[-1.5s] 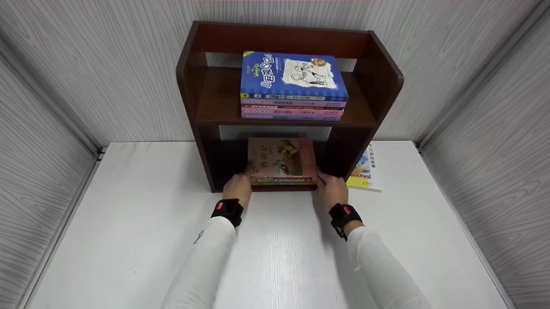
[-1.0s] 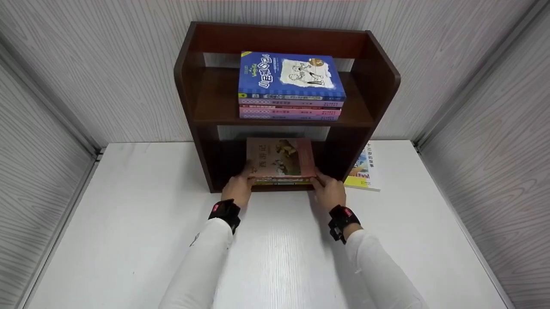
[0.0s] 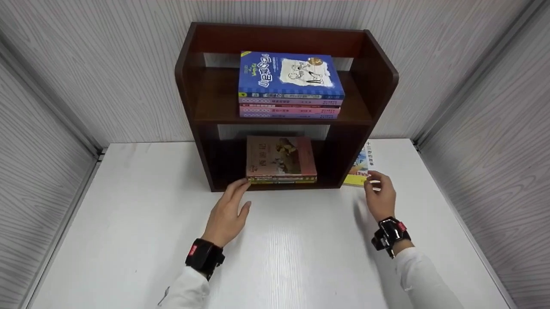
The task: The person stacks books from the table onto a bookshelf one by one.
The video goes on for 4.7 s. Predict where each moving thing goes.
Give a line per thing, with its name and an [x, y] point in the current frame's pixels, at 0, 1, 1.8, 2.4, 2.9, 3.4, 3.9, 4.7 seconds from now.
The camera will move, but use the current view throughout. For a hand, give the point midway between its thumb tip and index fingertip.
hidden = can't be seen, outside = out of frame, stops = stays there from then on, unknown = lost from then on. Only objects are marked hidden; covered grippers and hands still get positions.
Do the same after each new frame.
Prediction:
yellow and white illustrated book: [360, 165] [361, 163] [361, 167] [365, 171] [387, 174] [397, 190] [360, 205] [303, 222]
left hand: [247, 188] [245, 236] [246, 235] [244, 237] [242, 234] [242, 233] [246, 229] [262, 192]
right hand: [364, 172] [360, 179] [366, 182] [377, 181] [404, 185] [412, 208] [383, 221] [330, 221]

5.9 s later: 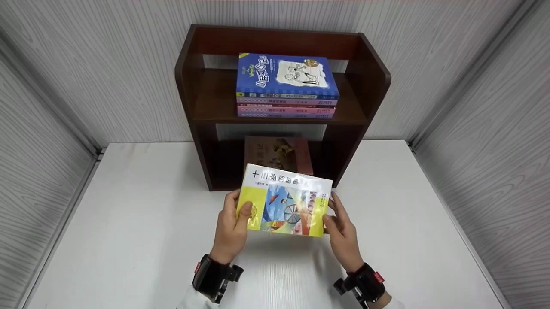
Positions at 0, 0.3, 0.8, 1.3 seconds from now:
yellow and white illustrated book: [284, 202] [284, 198] [285, 192] [296, 166]
left hand: [246, 192] [240, 187] [244, 186] [250, 171]
right hand: [325, 198] [317, 202] [320, 199] [336, 174]

